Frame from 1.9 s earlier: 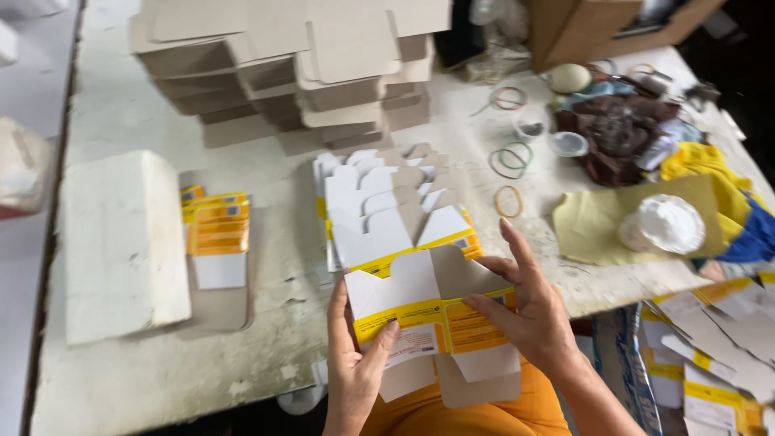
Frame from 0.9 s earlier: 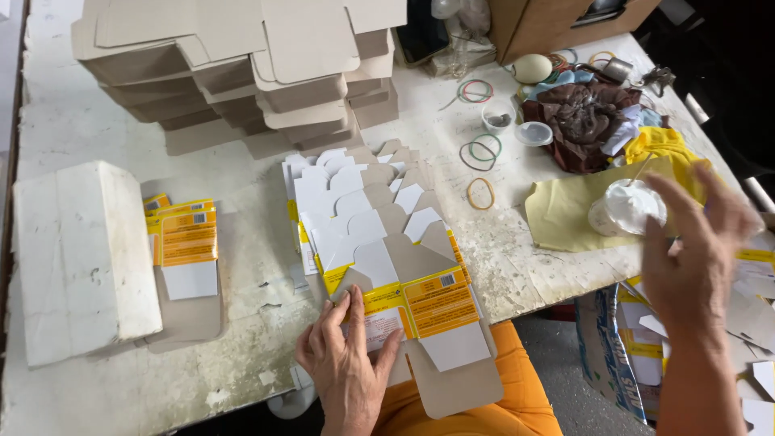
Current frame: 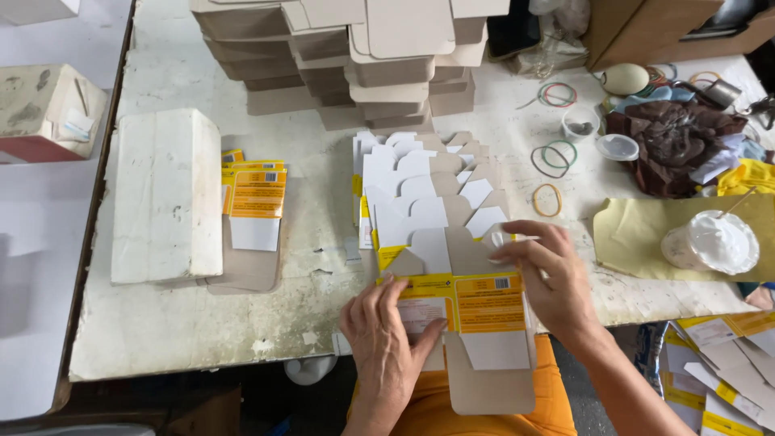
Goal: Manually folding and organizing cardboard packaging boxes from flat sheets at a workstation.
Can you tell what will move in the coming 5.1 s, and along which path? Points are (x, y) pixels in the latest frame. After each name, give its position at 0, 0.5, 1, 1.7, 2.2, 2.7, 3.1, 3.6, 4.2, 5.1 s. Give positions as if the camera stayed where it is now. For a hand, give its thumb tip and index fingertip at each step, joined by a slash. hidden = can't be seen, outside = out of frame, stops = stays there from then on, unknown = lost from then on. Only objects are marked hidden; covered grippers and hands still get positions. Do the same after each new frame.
yellow and white carton blank: (455, 312) (453, 310) (444, 327) (435, 343) (343, 263) (257, 230) (254, 220) stops
yellow and white carton blank: hidden hidden (370, 324) (370, 324) (370, 324) (370, 324) (370, 324) (431, 272) (419, 294) (422, 340)
left hand: (443, 327)/(401, 281) (433, 324)/(399, 298) (415, 321)/(416, 291) (404, 321)/(390, 310) (253, 257)/(179, 223) (202, 248)/(154, 211) (214, 242)/(140, 219) (426, 285)/(393, 236) (394, 298)/(342, 255) (395, 334)/(392, 256)
right hand: (527, 260)/(501, 258) (496, 296)/(462, 264) (479, 297)/(487, 258) (470, 283)/(473, 240) (367, 216)/(380, 146) (264, 190)/(272, 140) (402, 269)/(419, 184) (490, 265)/(531, 209) (470, 279)/(505, 229) (463, 267)/(486, 203)

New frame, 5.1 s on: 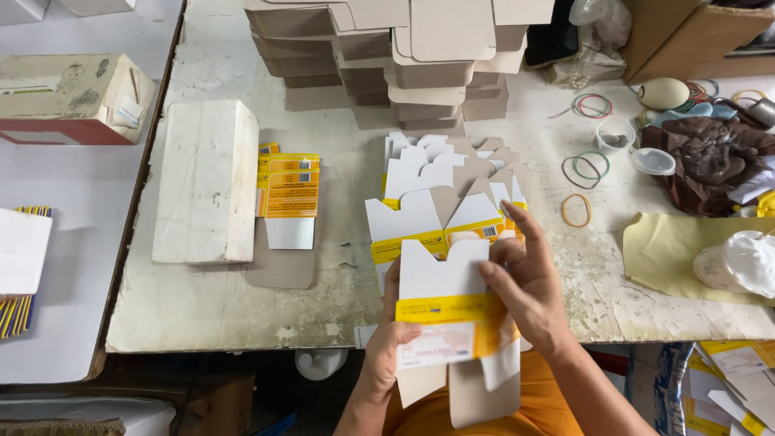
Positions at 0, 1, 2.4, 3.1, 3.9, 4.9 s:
yellow and white carton blank: (454, 327) (479, 319) (475, 315) (465, 312) (468, 347) (291, 211)
white rectangular block: (206, 182) (206, 182) (206, 182) (206, 182) (206, 182) (181, 180)
left hand: (414, 328)/(413, 252) (422, 307)/(387, 258) (462, 333)/(424, 279) (429, 313)/(421, 301) (433, 320)/(440, 326) (196, 225)/(161, 198)
right hand: (484, 267)/(511, 206) (501, 298)/(544, 232) (563, 280)/(527, 256) (491, 303)/(519, 249) (521, 291)/(548, 239) (313, 169)/(319, 122)

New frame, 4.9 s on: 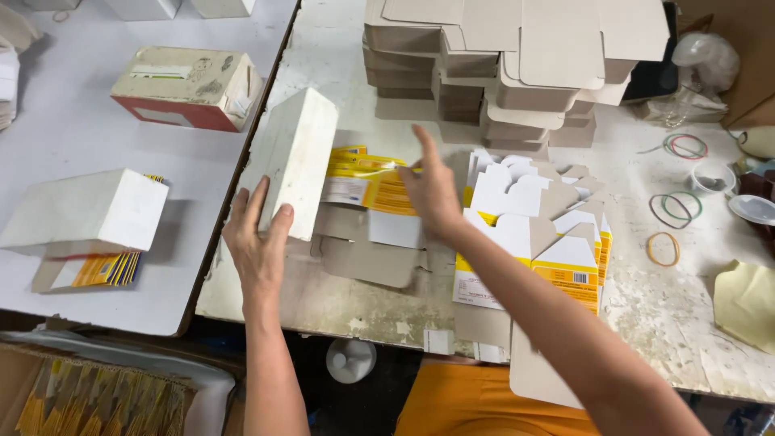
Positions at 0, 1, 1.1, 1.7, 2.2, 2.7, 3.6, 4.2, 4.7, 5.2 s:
yellow and white carton blank: (533, 279) (535, 276) (538, 274) (569, 246) (574, 250) (560, 319) (569, 345) (565, 344) (541, 341) (554, 331)
white rectangular block: (291, 165) (311, 170) stops
left hand: (295, 208)/(266, 179) (380, 336)/(341, 289) (380, 324)/(352, 290) (376, 336)/(337, 288) (494, 384)/(411, 289) (511, 290)/(492, 252) (540, 326)/(538, 330) (516, 321)/(480, 255) (511, 331)/(503, 289) (540, 346)/(507, 284)
right hand: (400, 171)/(415, 127) (528, 321)/(566, 253) (534, 320)/(574, 253) (570, 284)/(629, 222) (596, 284)/(663, 225) (631, 329)/(695, 276) (620, 318)/(654, 279) (618, 336)/(671, 278) outside (641, 299)/(616, 270)

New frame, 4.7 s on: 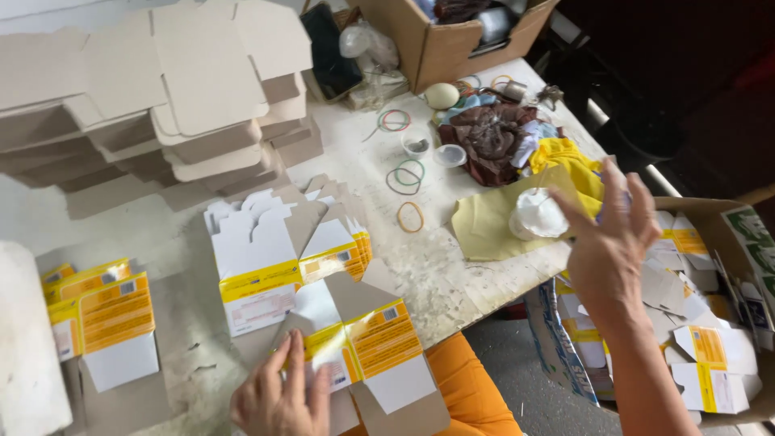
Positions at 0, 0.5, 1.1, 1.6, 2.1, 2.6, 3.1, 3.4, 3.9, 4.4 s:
yellow and white carton blank: (351, 357) (351, 346) (353, 347) (350, 354) (340, 373) (354, 379) (236, 351) (132, 335) (96, 323) (96, 323)
yellow and white carton blank: (293, 272) (293, 272) (293, 272) (293, 272) (293, 272) (293, 272) (293, 272) (293, 272) (293, 272) (307, 279)
white rectangular block: (29, 339) (29, 339) (29, 339) (29, 339) (29, 339) (29, 339) (29, 339) outside outside outside
left hand: (321, 368)/(292, 335) (347, 368)/(282, 336) (348, 366)/(290, 351) (329, 372)/(291, 363) (295, 377)/(293, 358) (291, 373)/(291, 373) (114, 386)/outside (6, 387)/outside (50, 387)/outside (282, 320)/(240, 291)
right hand: (580, 232)/(541, 199) (400, 273)/(369, 262) (342, 299)/(316, 293) (364, 319)/(354, 274) (363, 318)/(356, 281) (374, 309)/(375, 249) (248, 298)/(234, 221) (141, 280)/(128, 212) (100, 302)/(84, 211) (340, 305)/(333, 233)

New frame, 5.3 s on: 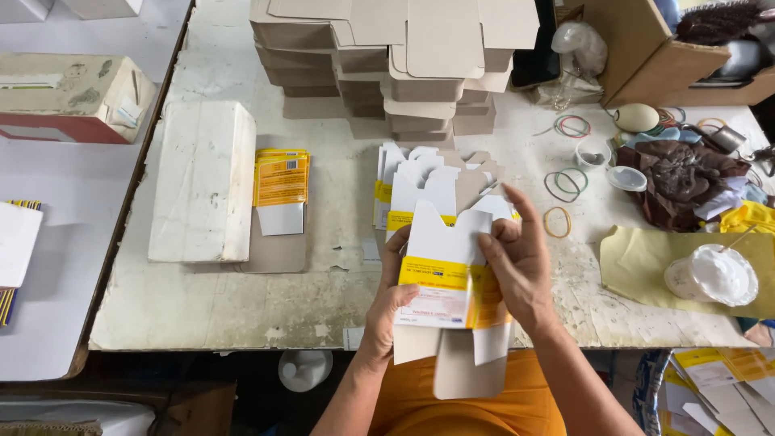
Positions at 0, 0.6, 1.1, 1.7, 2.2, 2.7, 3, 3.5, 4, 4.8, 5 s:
yellow and white carton blank: (451, 293) (453, 323) (465, 309) (463, 302) (463, 301) (459, 308) (459, 311) (464, 329) (412, 318) (279, 206) (275, 207)
left hand: (414, 290)/(414, 229) (429, 305)/(429, 301) (426, 301)/(396, 249) (449, 313)/(418, 265) (450, 315)/(418, 282) (437, 312)/(412, 291) (432, 309)/(437, 300) (422, 313)/(427, 313) (363, 297)/(349, 278) (222, 225)/(175, 188) (245, 234)/(196, 194)
right hand: (482, 241)/(510, 187) (500, 282)/(523, 244) (498, 291)/(538, 235) (537, 264)/(507, 239) (521, 258)/(497, 249) (476, 291)/(469, 253) (489, 290)/(536, 249) (527, 277)/(570, 234) (445, 280)/(462, 212) (288, 167)/(305, 117) (292, 182)/(312, 118)

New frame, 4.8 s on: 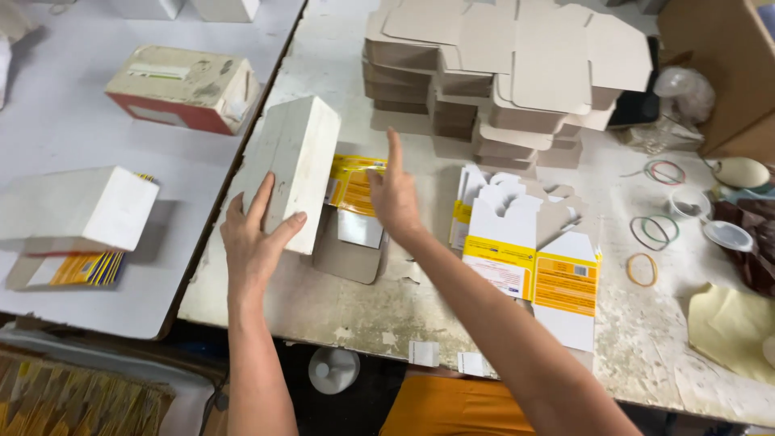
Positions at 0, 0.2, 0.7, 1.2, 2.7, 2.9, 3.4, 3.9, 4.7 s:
yellow and white carton blank: (533, 272) (533, 272) (540, 276) (527, 320) (535, 344) (535, 340) (533, 342) (537, 344) (536, 350)
left hand: (307, 219)/(271, 178) (323, 231)/(288, 187) (475, 283)/(465, 242) (507, 295)/(512, 262) (498, 326)/(491, 283) (516, 347)/(493, 294) (516, 355)/(489, 296) (519, 353)/(490, 307) (517, 341)/(518, 309)
right hand: (370, 173)/(395, 129) (376, 189)/(406, 130) (544, 321)/(600, 257) (578, 372)/(606, 269) outside (699, 325)/(702, 290) (622, 314)/(594, 287) (536, 307)/(506, 279) (569, 326)/(610, 287)

